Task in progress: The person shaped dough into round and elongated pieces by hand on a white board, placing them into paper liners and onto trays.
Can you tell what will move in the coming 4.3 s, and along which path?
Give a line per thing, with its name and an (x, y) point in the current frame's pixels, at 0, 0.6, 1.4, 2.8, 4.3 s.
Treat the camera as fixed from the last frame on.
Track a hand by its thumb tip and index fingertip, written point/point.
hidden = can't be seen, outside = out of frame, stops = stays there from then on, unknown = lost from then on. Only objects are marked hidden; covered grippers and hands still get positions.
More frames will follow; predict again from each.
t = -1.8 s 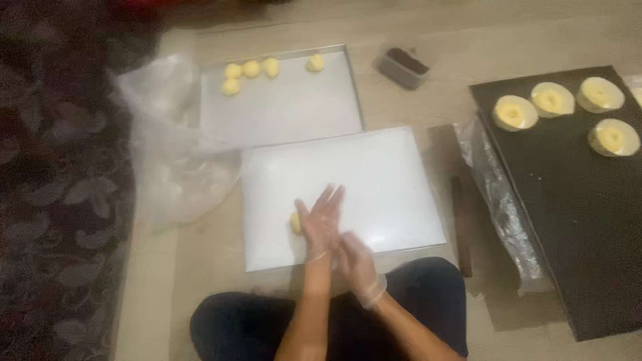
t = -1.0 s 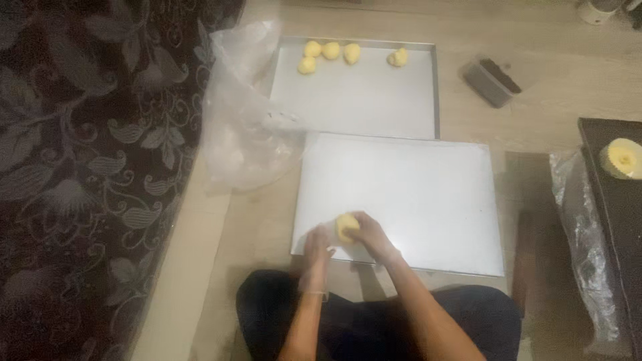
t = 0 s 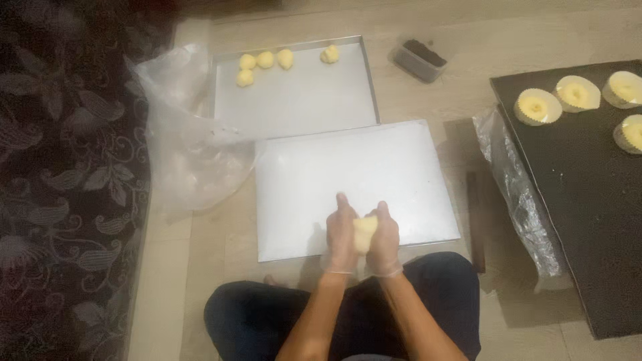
yellow dough piece: (364, 234) (355, 240) (353, 182) (350, 192) (356, 197)
left hand: (339, 195)/(357, 216) (355, 243)/(349, 235) (340, 193)/(339, 194) (351, 209)/(351, 204) (354, 188)/(351, 197)
right hand: (382, 201)/(367, 222) (359, 238)/(357, 233) (368, 188)/(373, 192) (356, 226)/(358, 213) (357, 195)/(358, 196)

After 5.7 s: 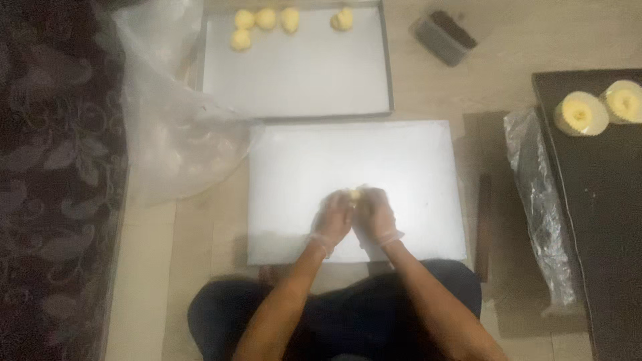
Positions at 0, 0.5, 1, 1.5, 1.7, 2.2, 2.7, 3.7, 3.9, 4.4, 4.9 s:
yellow dough piece: (355, 197) (361, 195) (356, 200) (357, 200) (354, 200) (354, 225) (352, 211) stops
left hand: (355, 210)/(353, 203) (353, 205)/(353, 192) (365, 216)/(364, 202) (357, 215)/(348, 192) (343, 189)/(343, 181) (356, 197)/(361, 212) (350, 214)/(349, 207) (359, 219)/(356, 207) (355, 214)/(354, 208) (344, 212)/(341, 210) (338, 205)/(337, 200)
right hand: (362, 200)/(367, 192) (365, 196)/(370, 188) (345, 220)/(356, 211) (358, 214)/(364, 192) (363, 200)/(367, 185) (362, 209)/(361, 203) (351, 222)/(352, 211) (362, 223)/(364, 204) (362, 217)/(357, 212) (369, 212)/(369, 200) (375, 210)/(376, 206)

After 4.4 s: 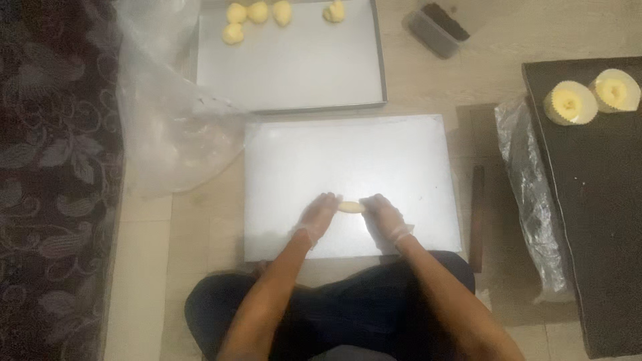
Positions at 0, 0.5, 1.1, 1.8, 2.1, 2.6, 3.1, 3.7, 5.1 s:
yellow dough piece: (350, 208) (352, 209) (352, 212) (357, 211) (360, 211) (564, 186) (585, 196) (593, 191) (598, 201)
left hand: (340, 208)/(337, 207) (335, 202)/(334, 197) (341, 210)/(343, 205) (350, 217)/(347, 199) (355, 217)/(357, 207) (547, 192)/(539, 178) (550, 194)/(570, 154) (564, 202)/(557, 181) (327, 210)/(317, 189)
right hand: (365, 208)/(364, 196) (371, 206)/(372, 202) (361, 215)/(355, 206) (364, 219)/(365, 199) (408, 237)/(412, 217) (443, 269)/(438, 254) (512, 305)/(505, 286) (579, 199)/(590, 184) (450, 168)/(437, 169)

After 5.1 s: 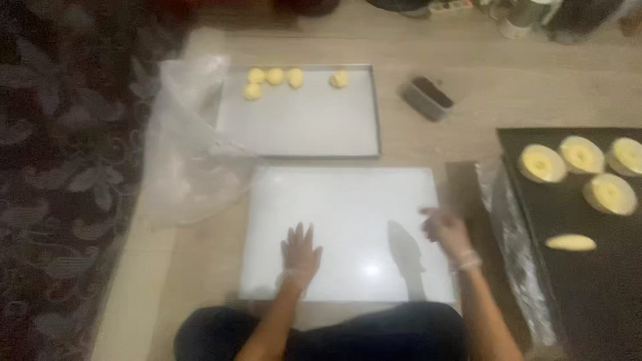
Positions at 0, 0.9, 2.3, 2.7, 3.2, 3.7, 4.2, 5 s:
yellow dough piece: (252, 91) (252, 91) (289, 140) (285, 152) (300, 221) (333, 254) (339, 271) (338, 266)
silver rimmed baking tray: (299, 111) (302, 113) (327, 155) (323, 120) stops
left hand: (320, 247)/(312, 226) (318, 252)/(306, 225) (294, 148)/(289, 145) (282, 161)/(280, 156) (306, 218)/(311, 204) (302, 239)/(320, 244) (339, 250)/(341, 243) (321, 226)/(338, 248)
right hand: (434, 210)/(422, 211) (334, 160)/(340, 162) (370, 204)/(370, 204) (359, 163)/(359, 163) (340, 199)/(334, 192) (347, 252)/(348, 237) (359, 254)/(351, 252) (359, 236)/(343, 250)

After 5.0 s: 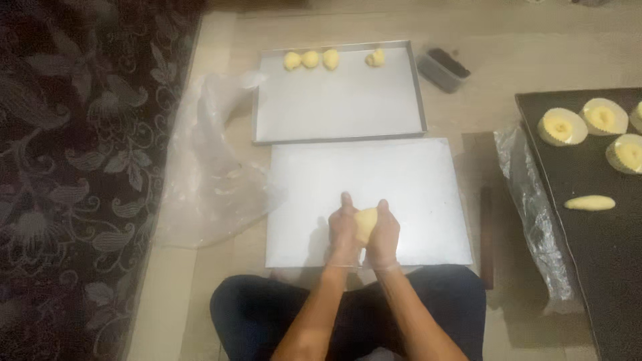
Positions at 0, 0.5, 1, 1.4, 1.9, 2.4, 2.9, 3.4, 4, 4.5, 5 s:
yellow dough piece: (365, 225) (354, 233) (353, 256) (358, 256) (355, 203) (355, 211) stops
left hand: (344, 195)/(360, 217) (355, 236)/(360, 227) (351, 247)/(356, 242) (351, 251)/(353, 242) (343, 209)/(340, 210) (344, 238)/(341, 221) (344, 241)/(339, 228) (356, 233)/(356, 227) (342, 239)/(344, 229) (352, 236)/(350, 229) (350, 233)/(351, 235)
right hand: (381, 204)/(366, 218) (369, 227)/(372, 205) (359, 257)/(361, 244) (376, 265)/(374, 257) (371, 206)/(374, 203) (372, 245)/(372, 236) (371, 250)/(374, 243) (358, 247)/(358, 237) (366, 258)/(367, 240) (351, 244)/(354, 229) (378, 267)/(379, 257)

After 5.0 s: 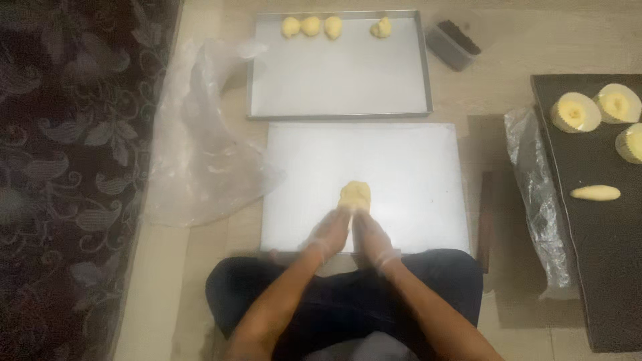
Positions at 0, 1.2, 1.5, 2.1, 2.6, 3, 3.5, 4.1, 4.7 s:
left hand: (348, 218)/(348, 220) (310, 199)/(331, 201) (309, 212)/(309, 193) (358, 200)/(356, 194) (351, 185)/(348, 190) (351, 199)/(348, 189) (346, 189)/(345, 185) (346, 206)/(345, 198) (350, 218)/(351, 205)
right hand: (373, 250)/(374, 241) (327, 268)/(329, 240) (330, 255)/(330, 251) (357, 206)/(359, 199) (359, 193)/(357, 196) (352, 199)/(359, 199) (356, 197)/(357, 192) (360, 198)/(364, 191) (356, 213)/(361, 209)

